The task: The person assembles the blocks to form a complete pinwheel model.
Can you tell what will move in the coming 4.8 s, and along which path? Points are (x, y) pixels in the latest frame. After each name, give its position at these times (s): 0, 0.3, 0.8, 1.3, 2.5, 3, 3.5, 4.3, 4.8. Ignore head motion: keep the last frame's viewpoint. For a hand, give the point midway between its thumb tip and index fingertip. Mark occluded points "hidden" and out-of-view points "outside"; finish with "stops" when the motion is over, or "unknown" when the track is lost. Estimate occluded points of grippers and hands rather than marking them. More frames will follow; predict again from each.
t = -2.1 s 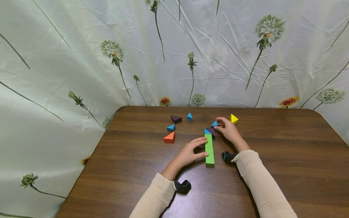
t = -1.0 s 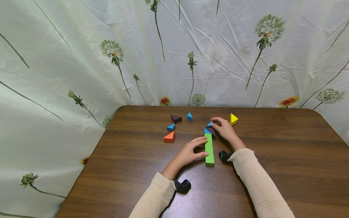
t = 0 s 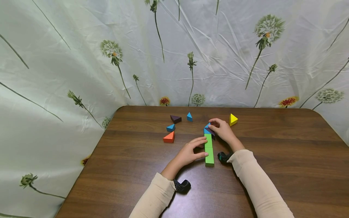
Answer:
yellow triangular block: (233, 119) (233, 119) (233, 119) (233, 119) (233, 119) (231, 117) (225, 114) (213, 116) (208, 117)

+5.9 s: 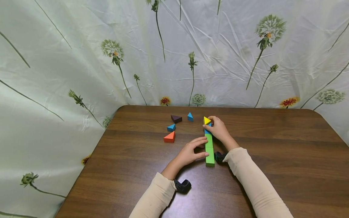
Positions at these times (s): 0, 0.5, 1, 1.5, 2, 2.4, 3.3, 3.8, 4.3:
right hand: (205, 122) (205, 122) (205, 122) (206, 120) (210, 121) (211, 126) (210, 145) (209, 148) unknown

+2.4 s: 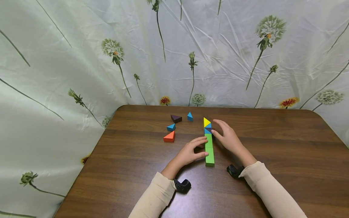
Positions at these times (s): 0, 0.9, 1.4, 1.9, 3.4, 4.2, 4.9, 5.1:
small blue triangular block: (190, 116) (190, 116) (190, 116) (190, 116) (190, 116) (195, 119) (198, 122) (200, 123)
left hand: (208, 148) (208, 148) (207, 145) (197, 132) (190, 115) (196, 120) (197, 123) (199, 124)
right hand: (211, 126) (210, 144) (209, 148) unknown

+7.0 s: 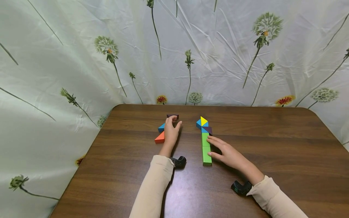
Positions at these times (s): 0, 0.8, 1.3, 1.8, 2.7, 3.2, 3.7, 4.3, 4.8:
dark purple triangular block: (173, 117) (173, 117) (176, 117) (186, 122) (194, 124) stops
left hand: (178, 119) (170, 116) (171, 116) (182, 120) (190, 123) (191, 122) (193, 123) (192, 122) (185, 114)

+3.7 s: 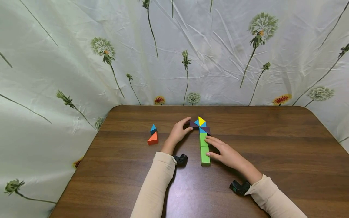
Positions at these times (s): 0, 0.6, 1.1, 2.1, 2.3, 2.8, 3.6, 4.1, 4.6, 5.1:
small blue triangular block: (153, 129) (153, 129) (153, 129) (153, 129) (153, 129) (153, 129) (150, 126) (154, 118) (167, 118) (180, 124)
left hand: (190, 123) (190, 122) (182, 114) (154, 120) (152, 122) (151, 124) (150, 125) (155, 117) (167, 118) (179, 125)

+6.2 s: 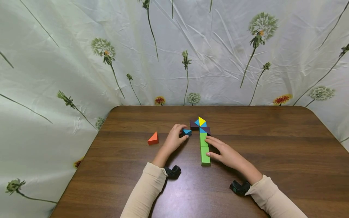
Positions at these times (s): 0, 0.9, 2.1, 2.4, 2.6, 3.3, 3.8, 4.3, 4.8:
small blue triangular block: (187, 132) (190, 131) (194, 129) stops
left hand: (186, 132) (188, 131) (192, 129) (192, 128) (192, 128) (186, 124) (168, 124) (158, 129) (155, 137)

